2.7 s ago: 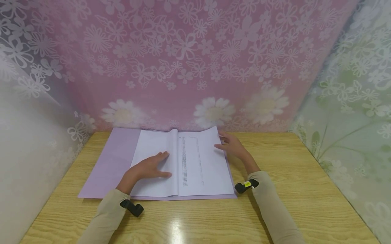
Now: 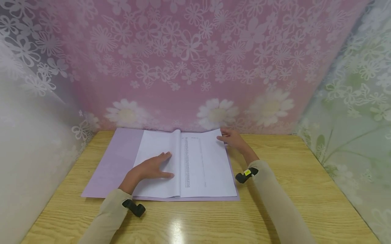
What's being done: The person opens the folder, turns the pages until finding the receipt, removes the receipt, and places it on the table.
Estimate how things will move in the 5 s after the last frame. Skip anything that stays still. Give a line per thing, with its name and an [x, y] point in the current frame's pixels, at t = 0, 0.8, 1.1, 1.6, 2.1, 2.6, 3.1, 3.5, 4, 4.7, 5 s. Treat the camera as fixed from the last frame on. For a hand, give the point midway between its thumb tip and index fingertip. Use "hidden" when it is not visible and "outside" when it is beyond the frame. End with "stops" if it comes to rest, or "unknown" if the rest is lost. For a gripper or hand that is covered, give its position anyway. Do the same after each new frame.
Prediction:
white printed page: [206, 164] [206, 164] [206, 164] [206, 164] [206, 164] [206, 164] [206, 162] [206, 162] [205, 161] [195, 158] [192, 159]
right hand: [222, 133] [222, 137] [222, 139] [223, 137] [223, 138] [221, 138] [222, 136] [224, 137] [218, 147] [202, 151] [199, 154]

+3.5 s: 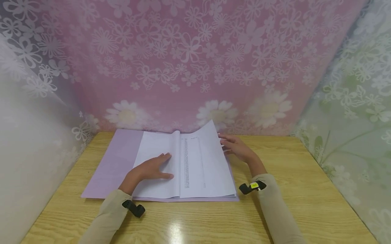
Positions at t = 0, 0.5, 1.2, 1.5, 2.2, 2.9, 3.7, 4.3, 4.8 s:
white printed page: [205, 163] [204, 161] [195, 158] [191, 160] [188, 160] [184, 162] [172, 162] [165, 161] [162, 162]
right hand: [223, 138] [217, 148] [201, 152] [199, 154] [196, 156] [193, 156] [192, 156] [196, 151] [209, 139]

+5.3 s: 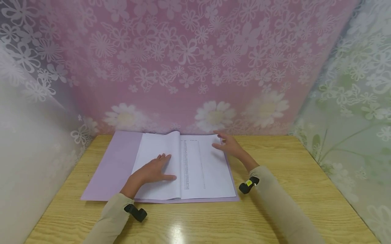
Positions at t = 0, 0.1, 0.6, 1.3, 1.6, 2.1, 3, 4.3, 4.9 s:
white printed page: [205, 166] [205, 166] [205, 166] [204, 166] [204, 166] [203, 165] [203, 163] [199, 161] [196, 162]
right hand: [217, 138] [218, 138] [220, 139] [220, 140] [221, 139] [220, 136] [220, 140] [204, 156] unknown

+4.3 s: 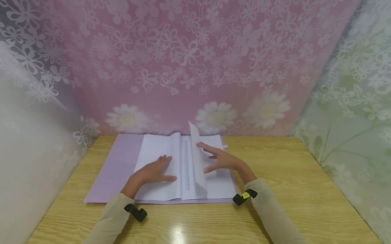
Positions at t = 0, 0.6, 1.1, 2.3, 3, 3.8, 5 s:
white printed page: [199, 161] [195, 162] [192, 162] [179, 164] [169, 164] [164, 164] hidden

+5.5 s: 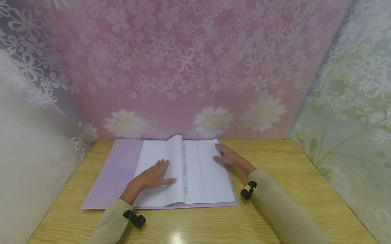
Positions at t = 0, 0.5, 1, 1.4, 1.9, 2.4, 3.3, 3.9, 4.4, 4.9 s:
white printed page: [206, 171] [207, 171] [206, 171] [207, 170] [207, 169] [206, 168] [202, 167] [199, 166] [194, 165] [191, 166]
left hand: [176, 169] [176, 169] [176, 169] [176, 169] [176, 168] [176, 169] [175, 169] [174, 167] [174, 160] [180, 145]
right hand: [218, 150] [218, 150] [217, 146] [218, 140] [219, 141] [216, 148] [207, 162] [203, 162] [199, 163] [198, 164]

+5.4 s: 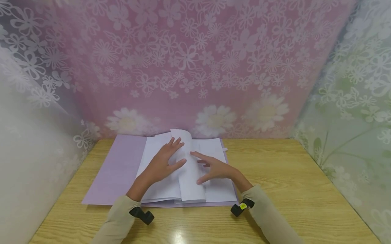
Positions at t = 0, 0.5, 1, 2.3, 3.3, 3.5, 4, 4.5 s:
white printed page: [190, 167] [186, 168] [183, 168] [165, 168] [162, 168] stops
left hand: [189, 152] [192, 160] [189, 163] [176, 161] [175, 164] [175, 166] stops
right hand: [197, 166] [196, 168] [196, 168] [206, 150] [217, 144] [219, 144] stops

